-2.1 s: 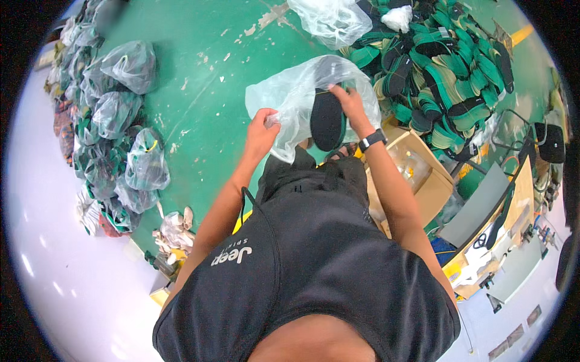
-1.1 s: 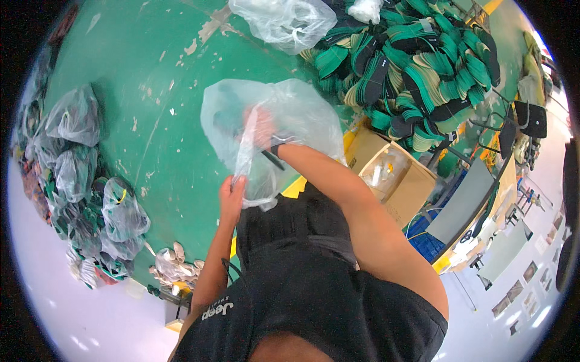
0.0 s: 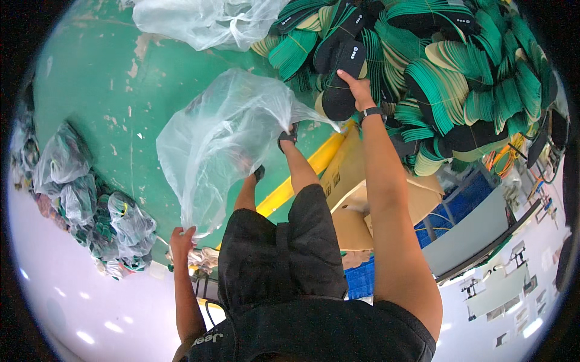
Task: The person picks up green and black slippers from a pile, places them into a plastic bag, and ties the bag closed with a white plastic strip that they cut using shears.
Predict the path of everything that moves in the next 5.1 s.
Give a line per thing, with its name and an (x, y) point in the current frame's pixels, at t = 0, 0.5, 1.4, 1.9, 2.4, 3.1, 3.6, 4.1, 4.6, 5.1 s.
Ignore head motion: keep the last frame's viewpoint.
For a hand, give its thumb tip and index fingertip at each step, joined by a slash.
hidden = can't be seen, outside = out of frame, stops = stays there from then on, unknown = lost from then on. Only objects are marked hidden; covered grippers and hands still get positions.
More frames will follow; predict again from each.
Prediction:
translucent plastic bag: (222, 136) (221, 132) (194, 165) (202, 154) (211, 138) (187, 156) (194, 158) (222, 134) (193, 156) (191, 160)
bundle of green-black insoles: (344, 80) (349, 83) (207, 153) (198, 156) hidden hidden hidden hidden hidden hidden
bundle of green-black insoles: (293, 52) (293, 52) (293, 52) (293, 52) (297, 56) (216, 180) hidden hidden hidden hidden
bundle of green-black insoles: (267, 45) (267, 45) (267, 45) (267, 45) (267, 45) (267, 45) (267, 45) (280, 52) (267, 75) (205, 156)
left hand: (193, 228)/(187, 231) (195, 234)/(186, 232) (202, 232)/(206, 225) (200, 231)/(205, 229) (206, 234)/(208, 232) (193, 224)/(200, 213) (182, 237)/(186, 230) (199, 229)/(204, 229) (171, 227)/(163, 223) (191, 238)/(192, 224)
right hand: (340, 72)/(354, 74) (347, 77)/(362, 76) (210, 176)/(196, 153) (184, 183)/(177, 173) (286, 35)/(329, 43) (243, 189)/(238, 150) (238, 120)/(236, 112) (282, 68)/(311, 51) (266, 96)/(289, 65) (202, 167)/(192, 145)

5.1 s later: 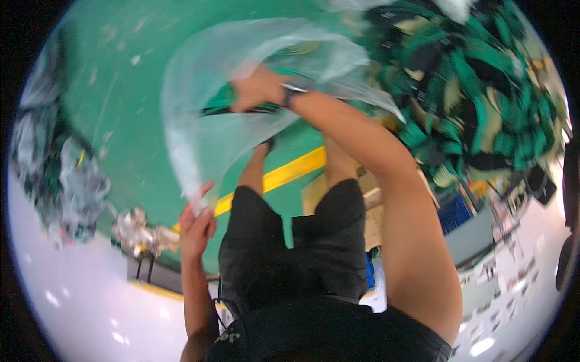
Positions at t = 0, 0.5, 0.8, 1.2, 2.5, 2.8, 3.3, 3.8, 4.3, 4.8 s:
translucent plastic bag: (249, 86) (280, 69) (279, 67) (276, 64) (260, 70) (295, 68) (296, 63) (299, 68) (294, 69) (282, 76)
bundle of green-black insoles: (249, 95) (293, 32) hidden hidden hidden hidden hidden hidden hidden hidden
bundle of green-black insoles: (424, 52) (424, 52) (422, 51) (398, 35) (281, 26) hidden hidden hidden hidden hidden
bundle of green-black insoles: (478, 124) (478, 124) (478, 124) (478, 124) (478, 124) (478, 124) (475, 116) (475, 117) (470, 116) (453, 107)
left hand: (208, 208)/(209, 185) (218, 166)/(224, 156) (230, 162)/(235, 155) (217, 170)/(227, 166) (190, 157)/(197, 147) (243, 141)/(247, 139) (212, 152)/(218, 144) (232, 162)/(236, 157) (227, 163)/(230, 161) (205, 166)/(208, 145)
right hand: (240, 108)/(234, 76) (413, 72)/(413, 72) (431, 51)/(421, 59) (391, 34)/(419, 46) (313, 153)/(312, 142) (450, 140)/(475, 141) (466, 121)/(496, 116) (469, 121)/(499, 115) (453, 128)/(484, 120) (437, 134)/(472, 109)

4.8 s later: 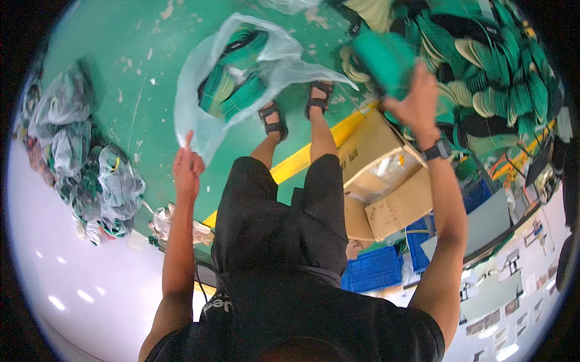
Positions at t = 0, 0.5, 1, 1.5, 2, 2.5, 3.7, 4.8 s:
translucent plastic bag: (236, 80) (230, 86) (237, 77) (336, 65) (312, 61) (308, 64) (314, 67) (309, 77)
bundle of green-black insoles: (388, 62) (242, 56) (242, 56) hidden hidden hidden hidden hidden
bundle of green-black insoles: (489, 131) (489, 131) (489, 131) (489, 131) (488, 127) (456, 132) (313, 34) hidden
bundle of green-black insoles: hidden hidden hidden hidden hidden hidden (483, 128) (388, 112)
left hand: (188, 148)/(193, 135) (180, 153)/(190, 141) (185, 144)/(195, 136) (182, 149)/(189, 156) (220, 125)/(228, 133) (234, 139)/(239, 131) (245, 144)/(250, 141) (238, 136)/(244, 122)
right hand: (391, 96)/(419, 59) (271, 100)/(294, 70) (289, 59)/(294, 66) (413, 65)/(420, 65) (477, 112)/(495, 144) (451, 135)/(472, 135) (439, 128)/(446, 135) (395, 137)/(392, 122)

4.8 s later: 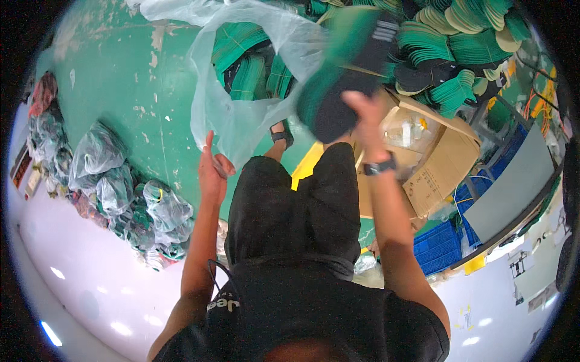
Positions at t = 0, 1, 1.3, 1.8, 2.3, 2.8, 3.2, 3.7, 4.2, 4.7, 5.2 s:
translucent plastic bag: (249, 77) (262, 61) (257, 60) (251, 65) (244, 78) (217, 102) (223, 78) (250, 64) (234, 72) (233, 75) (242, 68)
bundle of green-black insoles: (349, 72) (264, 89) stops
bundle of green-black insoles: hidden hidden hidden hidden (395, 45) (225, 57) (231, 80) (233, 76) stops
bundle of green-black insoles: hidden outside outside outside outside outside outside outside outside (227, 58) (215, 56)
left hand: (204, 149)/(213, 135) (222, 142)/(237, 136) (227, 139)/(242, 135) (233, 145)/(237, 158) (213, 147)/(224, 134) (203, 167)/(218, 153) (196, 162)/(208, 146) (228, 157)/(232, 171) (204, 161)/(212, 149) (200, 168)/(213, 152) (209, 150)/(224, 149)
right hand: (350, 93)/(348, 80) (484, 10)/(495, 23) unknown

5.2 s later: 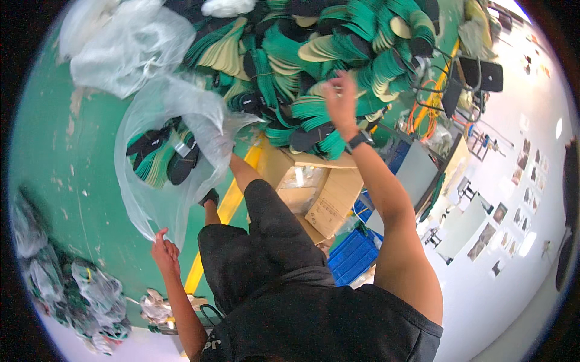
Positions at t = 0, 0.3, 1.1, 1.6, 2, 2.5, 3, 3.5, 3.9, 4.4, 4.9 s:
translucent plastic bag: (172, 152) (179, 148) (180, 143) (174, 148) (159, 171) (164, 166) (177, 155) (179, 158) (177, 151) (174, 160) (153, 188)
bundle of green-black insoles: (419, 32) (419, 32) (414, 31) (389, 45) (176, 180) (174, 180) (174, 180) (174, 180) (174, 180) (174, 180) hidden
bundle of green-black insoles: (283, 47) (283, 47) (283, 47) (283, 47) (283, 47) (283, 47) (283, 47) (282, 47) (273, 53) (259, 68) (162, 161)
left hand: (157, 233)/(167, 229) (167, 221)/(173, 219) (171, 221)/(175, 222) (155, 230)/(162, 223) (147, 249)/(151, 233) (151, 251)/(158, 241) (164, 245)/(173, 239) (165, 250)/(176, 242) (158, 248)/(169, 241) (152, 256)/(156, 245) (149, 252)/(153, 237)
right hand: (326, 87)/(334, 80) (410, 76)/(413, 84) (413, 48)/(422, 18) (364, 70)/(409, 37) (176, 210)/(151, 190) (198, 88)/(202, 86) (295, 62)/(286, 46) (300, 64)/(294, 34) (293, 73)/(287, 41) (263, 89)/(281, 58) (173, 171)/(155, 150)

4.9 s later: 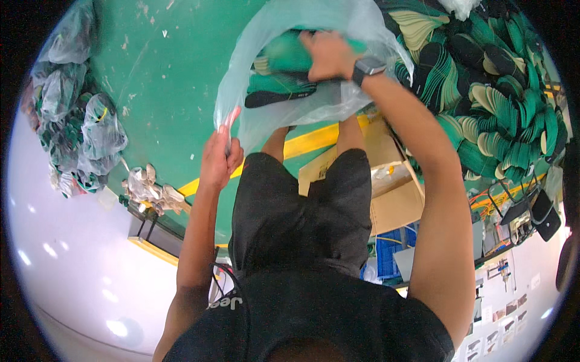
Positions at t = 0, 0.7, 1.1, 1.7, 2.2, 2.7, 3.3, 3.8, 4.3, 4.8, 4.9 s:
translucent plastic bag: (299, 63) (310, 56) (306, 62) (303, 65) (294, 60) (286, 56) (335, 59) (308, 52) (318, 50) (312, 46) (308, 47)
bundle of green-black insoles: (304, 52) (310, 21) (310, 21) (310, 21) (310, 21) hidden hidden hidden hidden hidden hidden
bundle of green-black insoles: (435, 71) (435, 71) (429, 72) (436, 67) (246, 63) stops
left hand: (225, 126)/(240, 114) (203, 121)/(212, 110) (217, 139)/(220, 150) (215, 123)/(213, 108) (196, 117)/(206, 101) (170, 121)/(185, 125) (178, 110)/(189, 116) (226, 105)/(225, 112) (243, 94)/(235, 102) (238, 97)/(232, 103) (232, 99)/(229, 105)
right hand: (316, 70)/(312, 36) (384, 75)/(392, 67) (425, 69)/(454, 79) (433, 73)/(448, 77) (283, 83)/(306, 68) (331, 48)/(329, 60) (431, 82)/(430, 88) (510, 178)/(500, 176) (520, 175)/(512, 162) (517, 165)/(506, 161) (517, 163)/(507, 159)

